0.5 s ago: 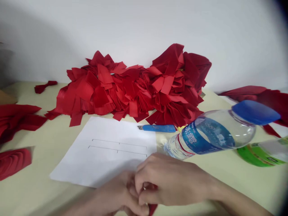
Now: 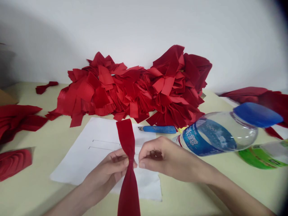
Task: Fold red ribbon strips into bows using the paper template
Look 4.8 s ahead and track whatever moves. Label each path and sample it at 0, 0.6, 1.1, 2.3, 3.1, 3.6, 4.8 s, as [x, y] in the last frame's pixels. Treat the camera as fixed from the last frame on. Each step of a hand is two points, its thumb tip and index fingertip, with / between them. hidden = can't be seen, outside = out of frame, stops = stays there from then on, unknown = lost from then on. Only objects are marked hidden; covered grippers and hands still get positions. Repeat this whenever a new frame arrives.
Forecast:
red ribbon bow: [130, 165] [131, 164] [133, 162] [130, 160] [125, 154] stops
blue utility knife: [158, 129] [158, 129] [158, 129] [161, 129] [152, 133] [165, 141] [158, 181]
left hand: [133, 158]/[134, 160] [133, 158]/[136, 155] [133, 159]/[135, 155] [133, 155]/[135, 160] [125, 149]/[128, 155] stops
right hand: [140, 163]/[140, 170] [141, 159]/[142, 165] [138, 158]/[136, 164] [146, 137]/[142, 126] [146, 136]/[135, 128] [157, 136]/[158, 107] [155, 169]/[149, 175]

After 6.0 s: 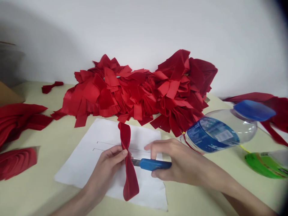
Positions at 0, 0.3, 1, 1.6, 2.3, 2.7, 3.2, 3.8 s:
red ribbon bow: [127, 155] [128, 155] [128, 160] [116, 152] [130, 155] [131, 158] [132, 162] [138, 193]
blue utility knife: [155, 164] [168, 177] [159, 182] [154, 188] [156, 144] [164, 151] stops
left hand: [129, 149]/[129, 157] [130, 150]/[131, 157] [132, 156]/[131, 163] [124, 149]/[124, 152] [132, 149]/[134, 155] [133, 154]/[135, 154] [135, 159]/[135, 159] [136, 202]/[138, 179]
right hand: [158, 172]/[157, 164] [157, 172]/[162, 168] [148, 174]/[157, 172] [151, 185]/[163, 182] [143, 151]/[148, 142] [141, 153]/[142, 157] [145, 151]/[146, 157] [139, 182]/[138, 182]

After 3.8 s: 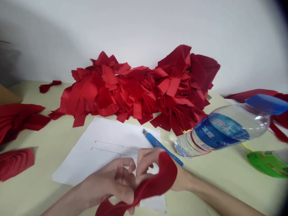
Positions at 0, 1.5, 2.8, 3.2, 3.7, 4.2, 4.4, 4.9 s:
red ribbon bow: [137, 195] [131, 158] [134, 159] [136, 150] [133, 149] [132, 153] [129, 155] [133, 162]
left hand: [134, 204]/[138, 180] [129, 161]/[128, 163] [132, 163]/[129, 166] [126, 159]/[126, 159] [119, 152]/[118, 156] [124, 157]/[126, 147] [124, 157]/[129, 156] [127, 164]/[135, 164]
right hand: [138, 183]/[137, 183] [137, 164]/[135, 173] [142, 151]/[138, 139] [154, 134]/[150, 124] [149, 143]/[147, 137] [147, 148]/[143, 143] [144, 151]/[141, 143] [136, 159]/[136, 162]

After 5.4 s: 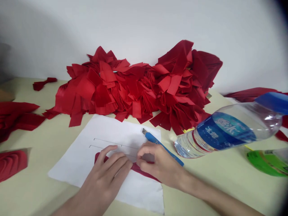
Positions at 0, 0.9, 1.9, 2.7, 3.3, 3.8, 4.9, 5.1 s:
red ribbon bow: [131, 164] [130, 157] [128, 174] [128, 159] [129, 160] [126, 157] [125, 162] [126, 162]
left hand: [123, 167]/[134, 167] [126, 161]/[127, 160] [131, 174]/[133, 180] [121, 159]/[127, 157] [127, 161]/[128, 160] [120, 157]/[126, 154] [122, 162]/[124, 166] [123, 164]/[126, 165]
right hand: [141, 160]/[139, 164] [140, 172]/[133, 172] [134, 168]/[131, 176] [138, 155]/[133, 157] [136, 157]/[132, 160] [143, 156]/[141, 153] [144, 154]/[139, 152] [131, 162]/[129, 163]

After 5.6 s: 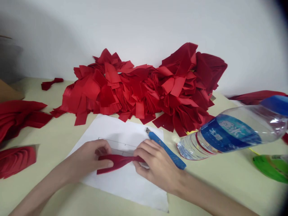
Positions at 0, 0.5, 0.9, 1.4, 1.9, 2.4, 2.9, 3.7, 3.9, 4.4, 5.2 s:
red ribbon bow: [131, 158] [136, 155] [135, 153] [133, 157] [124, 149] [124, 147] [130, 157] [131, 160] [132, 159] [133, 160] [134, 161]
blue utility knife: [166, 149] [166, 149] [166, 149] [166, 149] [166, 149] [162, 145] [168, 142] [171, 148] stops
left hand: [112, 160]/[110, 157] [119, 152]/[119, 142] [114, 146]/[116, 137] [135, 160]/[136, 157] [126, 149]/[125, 147] [123, 145]/[128, 139] [133, 160]/[132, 152] [133, 163]/[132, 158] [133, 160]/[134, 155] [133, 158]/[140, 150] [133, 160]/[139, 150]
right hand: [136, 160]/[136, 160] [142, 154]/[142, 156] [141, 154]/[141, 154] [137, 160]/[136, 159] [127, 184]/[125, 160] [156, 142]/[151, 133] [149, 148]/[147, 144] [139, 162]/[137, 167] [140, 158]/[137, 163] [137, 156]/[136, 159] [136, 160]/[133, 161]

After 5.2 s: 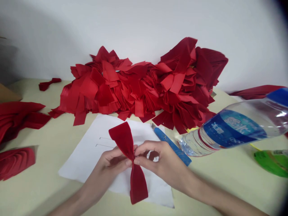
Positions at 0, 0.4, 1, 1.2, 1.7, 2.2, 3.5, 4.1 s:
red ribbon bow: [134, 160] [134, 161] [131, 165] [132, 164] [129, 158] [130, 162] [131, 166] [137, 150]
left hand: [133, 159]/[139, 149] [134, 161]/[139, 151] [135, 161]/[138, 161] [138, 165]/[138, 167] [128, 167]/[129, 162] [131, 167]/[133, 164] [133, 167]/[130, 176] [118, 150]/[122, 144]
right hand: [136, 158]/[133, 159] [138, 158]/[136, 164] [138, 164]/[138, 168] [147, 149]/[150, 127] [152, 164]/[148, 154] [137, 162]/[135, 161] [139, 163]/[135, 158] [148, 151]/[148, 154]

